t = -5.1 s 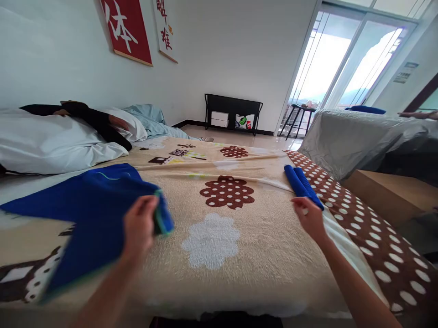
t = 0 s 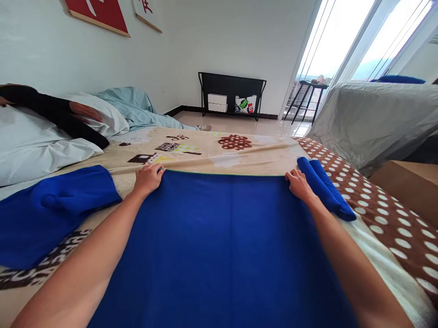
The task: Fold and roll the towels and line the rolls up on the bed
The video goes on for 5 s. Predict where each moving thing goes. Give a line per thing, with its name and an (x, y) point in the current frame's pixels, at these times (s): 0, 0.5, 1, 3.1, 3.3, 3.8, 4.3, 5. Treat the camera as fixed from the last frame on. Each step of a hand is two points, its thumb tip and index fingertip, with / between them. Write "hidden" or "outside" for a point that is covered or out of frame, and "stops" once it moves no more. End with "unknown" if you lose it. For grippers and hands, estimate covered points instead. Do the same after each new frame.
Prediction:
left hand: (167, 173)/(163, 169) (224, 188)/(224, 179) (168, 181)/(165, 174) (124, 304)/(115, 274) (244, 279)/(248, 246) (188, 264)/(187, 231) (147, 206)/(143, 193) (174, 182)/(169, 174)
right hand: (282, 183)/(284, 179) (238, 188)/(239, 179) (281, 189)/(283, 182) (356, 314)/(354, 285) (252, 288)/(245, 255) (285, 269)/(281, 241) (321, 226)/(315, 217) (289, 188)/(291, 182)

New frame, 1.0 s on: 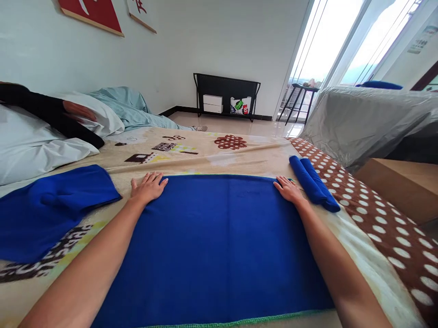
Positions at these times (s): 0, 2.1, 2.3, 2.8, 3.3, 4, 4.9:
left hand: (166, 179)/(163, 173) (131, 287)/(123, 258) (240, 262)/(244, 234) (189, 251)/(188, 222) (148, 201)/(143, 190) (173, 179)/(167, 172) (232, 176)/(229, 170)
right hand: (274, 185)/(276, 179) (335, 285)/(335, 263) (247, 269)/(241, 242) (277, 252)/(273, 229) (308, 215)/(303, 208) (281, 183)/(283, 178) (229, 306)/(221, 308)

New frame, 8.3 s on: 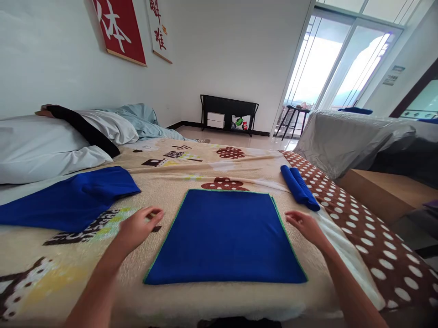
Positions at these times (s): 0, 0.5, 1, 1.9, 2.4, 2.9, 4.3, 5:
left hand: (154, 219)/(157, 222) (195, 187)/(192, 185) (201, 186)/(200, 184) (194, 184)/(193, 184) (190, 184)/(186, 181) (174, 229)/(160, 243) (224, 202)/(224, 192) (214, 199)/(212, 190)
right hand: (286, 217)/(285, 217) (264, 191)/(266, 188) (268, 193)/(270, 190) (268, 195)/(270, 191) (269, 193)/(272, 191) (278, 223)/(283, 230) (238, 204)/(238, 195) (240, 200)/(243, 192)

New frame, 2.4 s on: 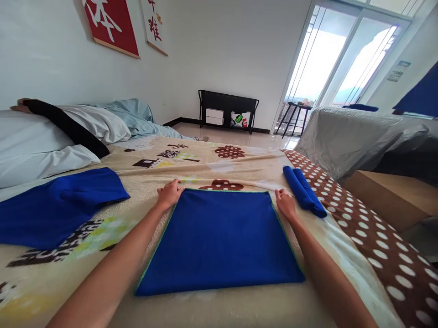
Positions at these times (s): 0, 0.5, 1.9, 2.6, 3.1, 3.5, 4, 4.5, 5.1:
blue towel with green trim: (224, 237) (225, 237) (225, 237) (225, 237) (225, 237) (225, 237) (225, 237) (224, 246) (224, 243)
left hand: (186, 188)/(181, 185) (166, 243)/(149, 260) (223, 210)/(223, 198) (212, 206)/(210, 195) (220, 241)/(228, 221) (170, 293)/(174, 262) (128, 304)/(144, 287) (108, 321)/(129, 306) (113, 305)/(126, 302)
right hand: (272, 198)/(276, 196) (283, 233)/(288, 241) (239, 212)/(238, 201) (241, 206)/(243, 197) (238, 238)/(237, 221) (286, 283)/(281, 257) (308, 290)/(298, 280) (320, 301)/(311, 295) (321, 285)/(316, 282)

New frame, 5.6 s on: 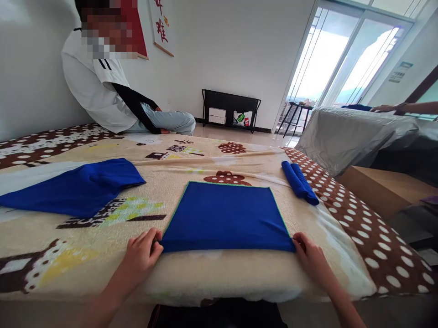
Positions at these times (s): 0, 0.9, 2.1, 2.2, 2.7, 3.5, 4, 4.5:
left hand: (159, 242)/(161, 242) (180, 243)/(190, 239) (160, 256)/(169, 243) (159, 253)/(168, 243) (152, 253)/(159, 250) (193, 247)/(200, 230) (179, 235)/(181, 219) (183, 228)/(183, 213)
right hand: (293, 240)/(292, 243) (270, 243)/(260, 232) (293, 257)/(283, 243) (294, 255)/(285, 244) (298, 249)/(293, 252) (268, 248)/(267, 232) (271, 239)/(270, 225) (274, 230)/(272, 217)

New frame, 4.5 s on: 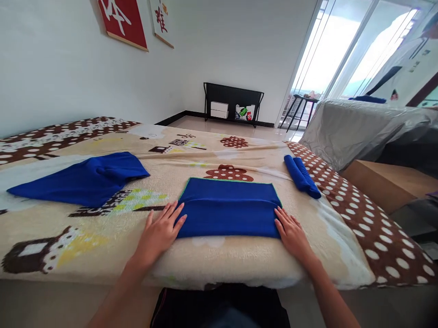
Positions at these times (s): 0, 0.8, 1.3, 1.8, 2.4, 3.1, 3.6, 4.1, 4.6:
blue towel with green trim: (229, 209) (230, 209) (229, 215) (230, 214) (230, 214) (230, 214) (229, 209) (229, 218) (229, 217)
left hand: (185, 220)/(185, 206) (166, 233)/(174, 229) (208, 233)/(216, 220) (206, 228)/(210, 214) (220, 220)/(224, 205) (178, 244)/(188, 231) (174, 228)/(182, 223) (225, 234)/(231, 221) (219, 236)/(227, 225)
right hand: (275, 222)/(273, 210) (291, 234)/(287, 232) (259, 235)/(249, 221) (261, 226)/(256, 215) (249, 220)/(244, 209) (290, 244)/(282, 231) (285, 227)/(281, 226) (244, 235)/(237, 222) (248, 235)/(241, 225)

